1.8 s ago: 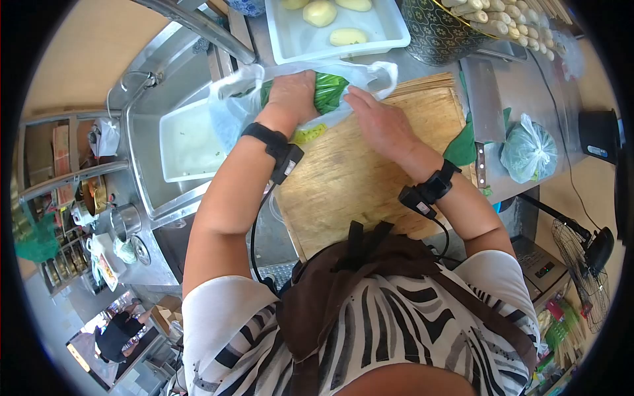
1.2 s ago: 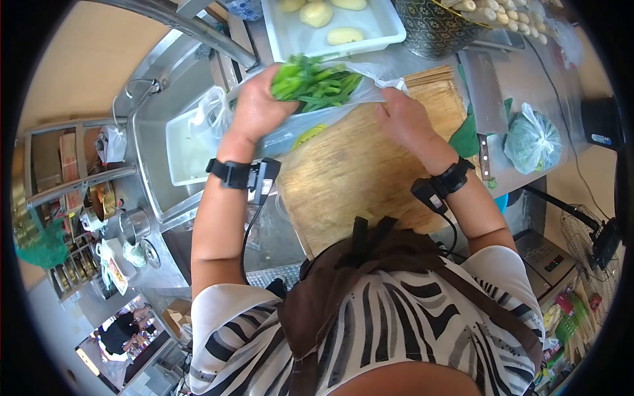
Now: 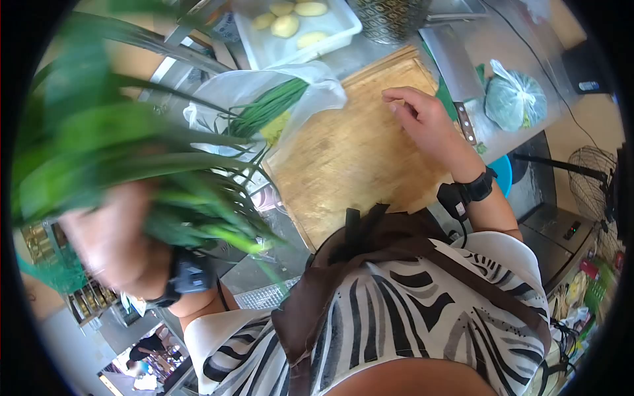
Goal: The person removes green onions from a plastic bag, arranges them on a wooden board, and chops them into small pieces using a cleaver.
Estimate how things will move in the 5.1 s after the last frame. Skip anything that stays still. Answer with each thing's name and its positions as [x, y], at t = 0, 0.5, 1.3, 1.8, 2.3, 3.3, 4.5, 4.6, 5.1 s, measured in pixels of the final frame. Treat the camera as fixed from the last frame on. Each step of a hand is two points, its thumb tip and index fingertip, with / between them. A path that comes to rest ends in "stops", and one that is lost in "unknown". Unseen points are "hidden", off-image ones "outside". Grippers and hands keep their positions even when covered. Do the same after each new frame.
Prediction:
bunch of green onions: [124, 163] [354, 147] [347, 166] [331, 170] [322, 177] [313, 232] [340, 153] [339, 153] [332, 159]
left hand: [129, 161]/[132, 112] [384, 168]/[368, 111] [307, 225]/[308, 213] [318, 215]/[318, 210] [278, 244]/[279, 242] [237, 211]/[269, 185] [307, 164]/[308, 169] stops
right hand: [393, 110]/[386, 96] [443, 127]/[446, 112] [411, 164]/[405, 158] [373, 183]/[378, 176] [357, 185]/[355, 168] [303, 207]/[277, 176] [322, 183]/[341, 175] [319, 184]/[337, 175] [334, 168]/[345, 166]

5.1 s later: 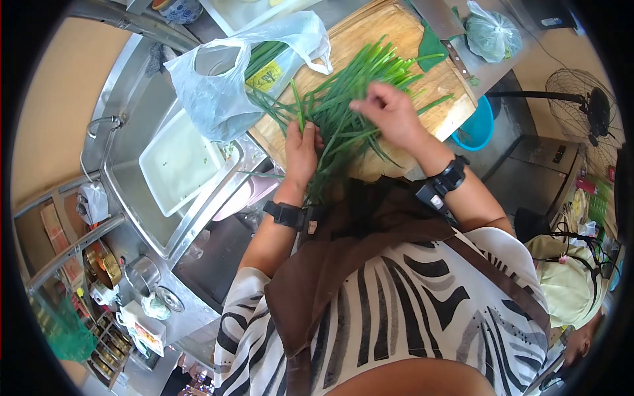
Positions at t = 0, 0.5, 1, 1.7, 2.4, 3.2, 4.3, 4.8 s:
bunch of green onions: [345, 104] [360, 112] [368, 104] [399, 98] [392, 98] [408, 110] [374, 107] [375, 101]
left hand: [309, 123]/[313, 128] [292, 117]/[296, 119] [332, 64]/[324, 61] [401, 122]/[373, 67] [397, 112]/[370, 64] [226, 109]/[223, 94] [354, 103]/[343, 76] [355, 82]/[349, 82]
right hand: [353, 111]/[365, 106] [463, 18]/[451, 10] [392, 111]/[394, 113] [413, 99]/[411, 90] [509, 13]/[511, 15] [438, 1]/outside [428, 96]/[428, 88] [442, 85]/[447, 75]

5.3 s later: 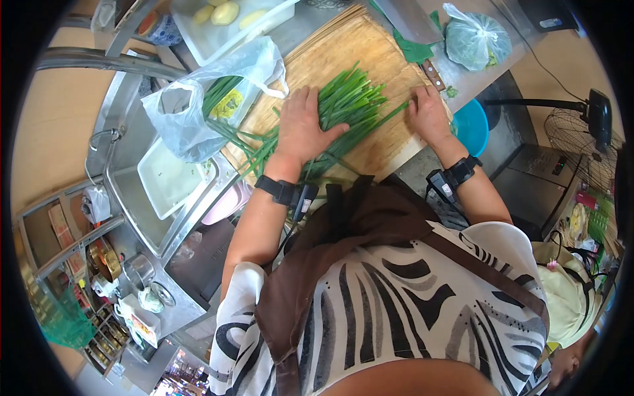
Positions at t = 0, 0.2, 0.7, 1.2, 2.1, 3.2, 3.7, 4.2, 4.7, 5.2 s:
bunch of green onions: [325, 124] [322, 125] [312, 133] [299, 141] [302, 140] [303, 131] [305, 134] [309, 120] [307, 137] [299, 144]
left hand: [339, 120]/[315, 86] [360, 141]/[330, 86] [358, 147]/[333, 89] [338, 143]/[310, 99] [282, 77]/[276, 73] [333, 135]/[312, 88] [351, 144]/[321, 100] [358, 136]/[331, 80] [349, 136]/[329, 96] [354, 132]/[325, 92]
right hand: [410, 101]/[412, 94] [386, 119]/[387, 114] [347, 85]/[342, 65] [356, 143]/[319, 99] [340, 117]/[312, 101] [363, 174]/[361, 165] [361, 128]/[367, 120] [357, 99]/[361, 73] [422, 70]/[428, 62] [433, 63]/[439, 52]

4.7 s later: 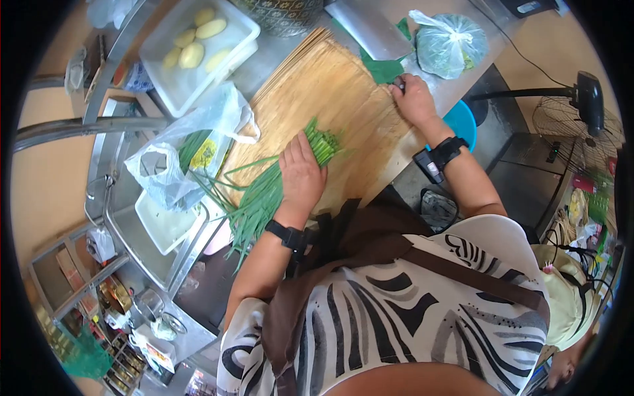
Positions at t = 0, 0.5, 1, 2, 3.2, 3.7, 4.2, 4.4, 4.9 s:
bunch of green onions: [282, 178] [276, 185] [277, 180] [277, 176] [276, 181] [295, 182] [288, 183] [283, 186] [281, 184]
cleaver with wooden handle: [371, 35] [376, 32] [402, 41] [383, 142] [357, 78] [358, 77] [358, 77] [358, 77] [354, 71]
green cloth: [382, 67] [382, 67] [359, 46] [379, 48] stops
left hand: [325, 169]/[299, 134] [328, 167]/[294, 132] [331, 169]/[296, 130] [326, 171]/[295, 128] [316, 157]/[285, 127] [315, 164]/[294, 161] [322, 174]/[314, 171] stops
right hand: [394, 88]/[400, 78] [404, 79]/[410, 65] [423, 114]/[424, 108] [425, 197]/[430, 196] [391, 126]/[405, 120] [326, 182]/[334, 180] [327, 166]/[328, 170] [366, 129]/[369, 124] [384, 116]/[383, 89]

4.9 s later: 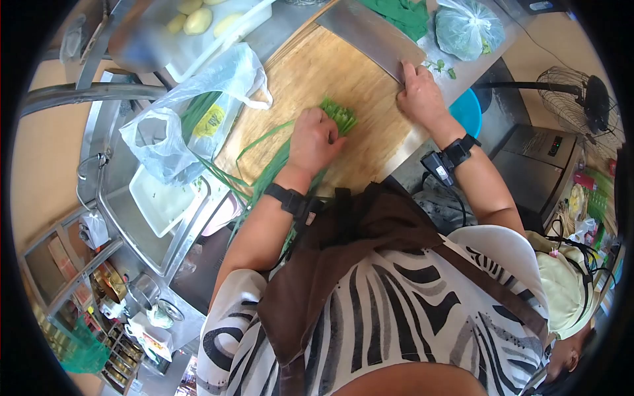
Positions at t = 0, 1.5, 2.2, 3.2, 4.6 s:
cleaver with wooden handle: [376, 42] [326, 106] [333, 119] [319, 97] [334, 120]
right hand: [405, 90]/[405, 63] [392, 150]/[389, 141] [407, 159]/[402, 153] [382, 135]/[387, 132] [402, 161]/[409, 157]

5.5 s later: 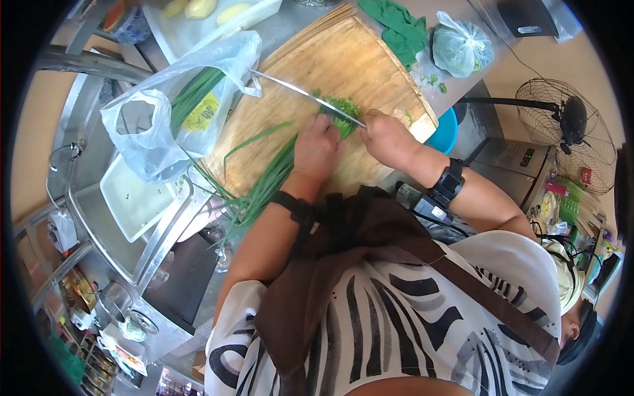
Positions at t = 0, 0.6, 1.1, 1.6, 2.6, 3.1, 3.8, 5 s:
bunch of green onions: [287, 163] [286, 163] [284, 166] [282, 168] [273, 173] [277, 182] [312, 154] [299, 160]
cleaver with wooden handle: [307, 96] [345, 117] [322, 95] [303, 106] [375, 41] [388, 75] [377, 84] [375, 87]
left hand: [342, 147]/[335, 143] [343, 144]/[335, 138] [342, 143]/[334, 140] [344, 142]/[335, 136] [348, 153]/[295, 106] [317, 138]/[306, 128] [311, 116]/[295, 114] [340, 144]/[331, 144]
right hand: [363, 133]/[366, 132] [410, 161]/[414, 158] [379, 138]/[384, 131] [365, 136]/[371, 132] [419, 96]/[419, 99] [421, 114]/[419, 116] [385, 122]/[398, 121] [416, 128]/[423, 113]

